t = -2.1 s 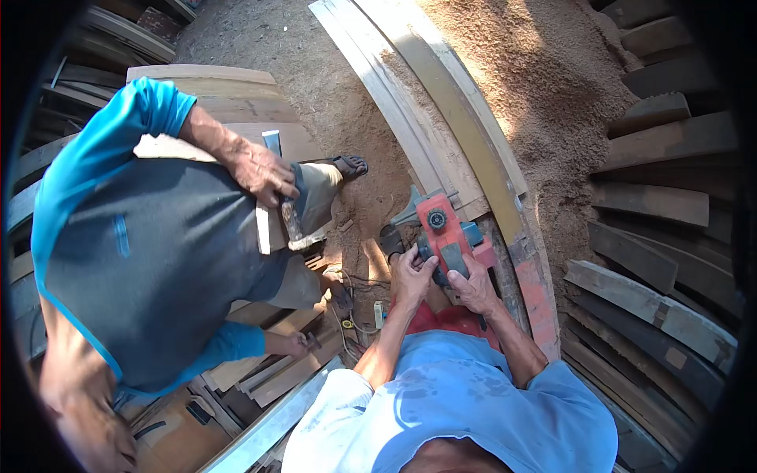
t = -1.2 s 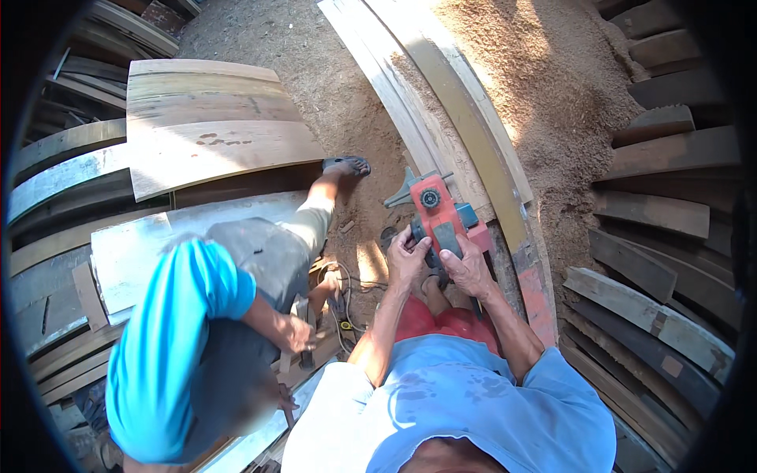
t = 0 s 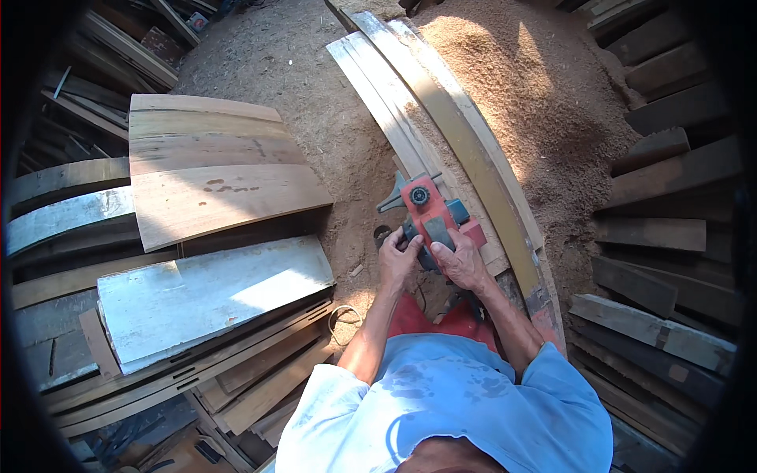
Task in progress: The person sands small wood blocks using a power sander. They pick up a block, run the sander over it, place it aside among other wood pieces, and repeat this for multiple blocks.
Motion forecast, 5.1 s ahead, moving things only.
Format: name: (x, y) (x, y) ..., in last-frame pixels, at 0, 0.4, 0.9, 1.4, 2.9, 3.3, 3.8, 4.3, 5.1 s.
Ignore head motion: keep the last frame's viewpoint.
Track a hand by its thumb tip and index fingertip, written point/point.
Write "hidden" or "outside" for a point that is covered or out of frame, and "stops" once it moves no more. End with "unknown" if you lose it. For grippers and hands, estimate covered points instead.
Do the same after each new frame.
red electric hand planer/sander: (432, 219) (420, 195) (403, 161) (385, 129) (334, 55) (316, 35) (333, 114) (471, 172) (570, 335)
left hand: (420, 239)/(411, 227) (408, 214)/(398, 205) (390, 177)/(384, 172) (372, 145)/(369, 142) (324, 69)/(324, 75) (304, 50)/(307, 54) (300, 59)/(286, 57) (346, 121)/(332, 113) (446, 226)/(447, 172)
right hand: (432, 246)/(438, 245) (419, 216)/(426, 221) (398, 172)/(408, 184) (378, 134)/(389, 151) (321, 48)/(333, 64) (298, 27)/(314, 40) (320, 123)/(337, 134) (459, 192)/(452, 192) (572, 336)/(567, 338)

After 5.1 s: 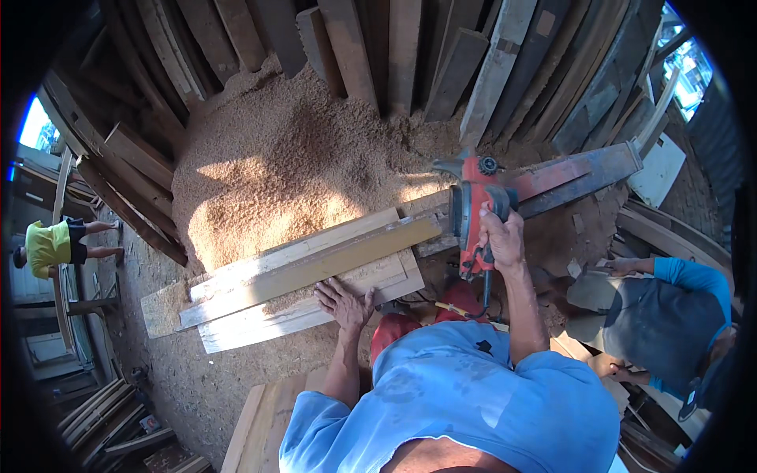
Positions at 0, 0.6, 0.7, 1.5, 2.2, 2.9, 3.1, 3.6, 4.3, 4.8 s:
red electric hand planer/sander: (480, 210) (469, 174) (458, 177) (440, 180) (440, 180) (421, 238) (400, 301) (387, 371) (411, 306) (408, 299)
left hand: (373, 289)/(328, 280) (386, 273)/(350, 274) (386, 269)/(358, 270) (381, 263)/(358, 269) (379, 261)/(356, 266) (412, 285)/(377, 282) (431, 324)/(413, 330) (402, 428)/(399, 437) (434, 365)/(428, 362) outside
right hand: (481, 210)/(483, 212) (468, 173)/(467, 173) (462, 172)/(461, 171) (441, 170)/(437, 168) (442, 171)/(439, 170) (426, 236)/(422, 231) (408, 299)/(404, 291) (388, 372)/(391, 365) (426, 322)/(419, 310) (422, 307)/(411, 299)

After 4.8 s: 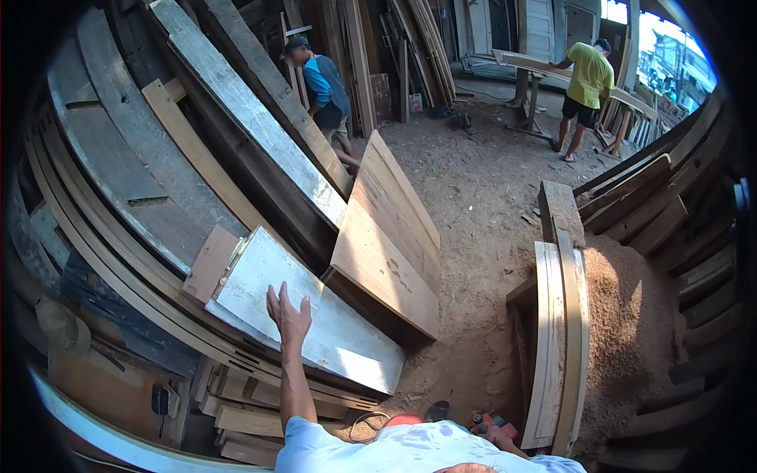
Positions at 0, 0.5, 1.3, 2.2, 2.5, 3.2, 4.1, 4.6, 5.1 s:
red electric hand planer/sander: (492, 427) (483, 420) (487, 422) (495, 465) outside outside hidden hidden hidden
small reddish-brown grooved wood block: (212, 264) (211, 259) (320, 291) (490, 359) (512, 384) (527, 392) (519, 388) (519, 388) (524, 392)
left hand: (304, 304)/(281, 287) (216, 280)/(189, 269) (311, 312)/(323, 296) (488, 369)/(489, 357) (510, 390)/(510, 381) (529, 398)/(526, 390) (522, 396)/(514, 389) (521, 396)/(513, 388) (527, 401)/(520, 391)
right hand: (481, 436)/(488, 428) (473, 424)/(479, 413) (470, 430)/(478, 413) (482, 465)/(504, 457) outside outside outside outside (460, 471)/(461, 466)

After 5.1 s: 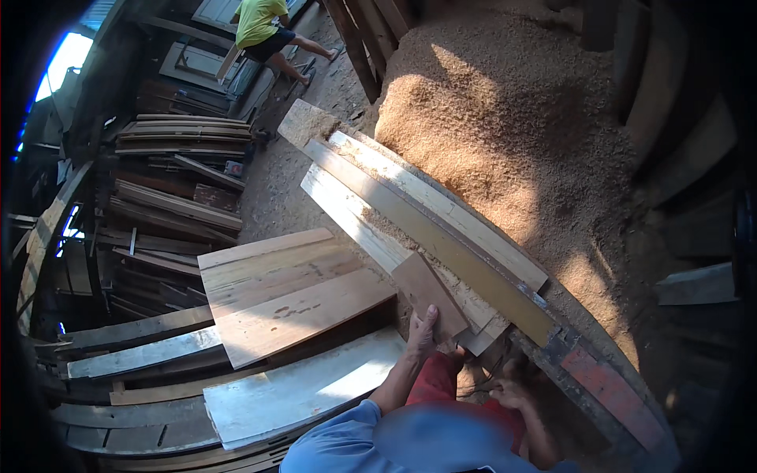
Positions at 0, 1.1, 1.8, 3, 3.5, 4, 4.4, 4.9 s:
small reddish-brown grooved wood block: (429, 297) (362, 242) (345, 228) (319, 245) (298, 254) (346, 242) (355, 233) (336, 213)
left hand: (435, 306)/(434, 294) (357, 242)/(362, 238) (345, 227)/(350, 225) (313, 253)/(321, 244) (277, 267)/(293, 238) (336, 241)/(341, 236) (341, 228)/(350, 225) (326, 209)/(331, 206)
right hand: (493, 392)/(496, 382) (412, 186)/(425, 173) (407, 186)/(422, 172) (408, 183)/(422, 170) (418, 180)/(431, 167) stops

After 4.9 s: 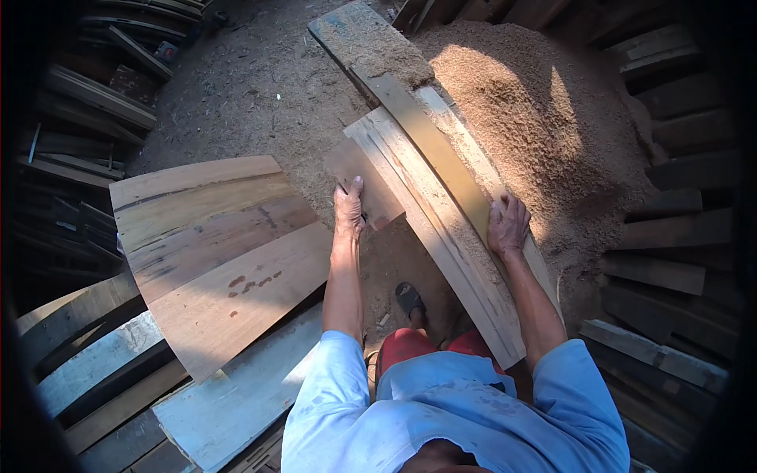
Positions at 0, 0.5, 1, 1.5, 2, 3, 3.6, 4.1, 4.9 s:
small reddish-brown grooved wood block: (364, 184) (465, 336) (473, 350) (355, 206) (298, 314) (176, 462) (176, 462) hidden hidden
wide pale wooden panel: (452, 222) (452, 222) (452, 222) (452, 222) (452, 222) (452, 222) (452, 222) (452, 222) (475, 236)
left hand: (357, 178)/(352, 170) (469, 338)/(465, 326) (476, 355)/(473, 347) (351, 208)/(347, 203) (290, 318)/(279, 309) (184, 414)/(165, 422) (453, 348)/(454, 331) (448, 322)/(435, 299) (397, 155)/(384, 126)
right hand: (493, 204)/(504, 194) (487, 199)/(502, 190) (485, 195)/(498, 185) (491, 200)/(503, 190) (500, 188)/(507, 181) (503, 188)/(517, 183) (535, 323)/(558, 310) (530, 342)/(556, 325) (508, 337)/(532, 341)

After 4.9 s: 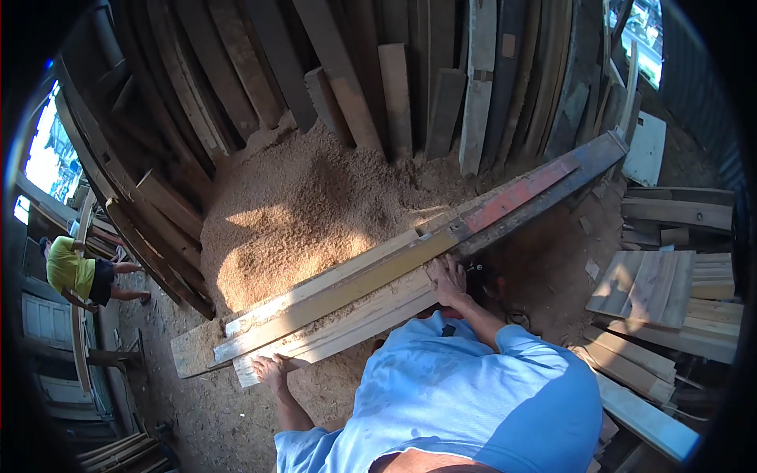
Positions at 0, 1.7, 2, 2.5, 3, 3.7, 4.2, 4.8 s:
wide pale wooden panel: (341, 310) (343, 313) (350, 305) (353, 312) (364, 301) (367, 308) (368, 314) (301, 331)
long yellow and red wooden beam: (420, 252) (424, 270) (428, 264) (431, 262) (418, 252) (408, 262) (408, 262) (382, 268)
left hand: (273, 356)/(253, 357) (259, 364)/(257, 373) (274, 374)/(268, 380) (285, 375)/(278, 385) (294, 379)/(292, 394) (316, 411)/(326, 413) (331, 410)/(338, 404) (334, 418)/(338, 413)
right hand: (433, 284)/(440, 257) (439, 251)/(449, 239) (441, 245)/(446, 240) (477, 237)/(487, 245) (476, 217)/(474, 229) (449, 280)/(450, 286) (404, 313)/(407, 314) (409, 279)/(383, 250)

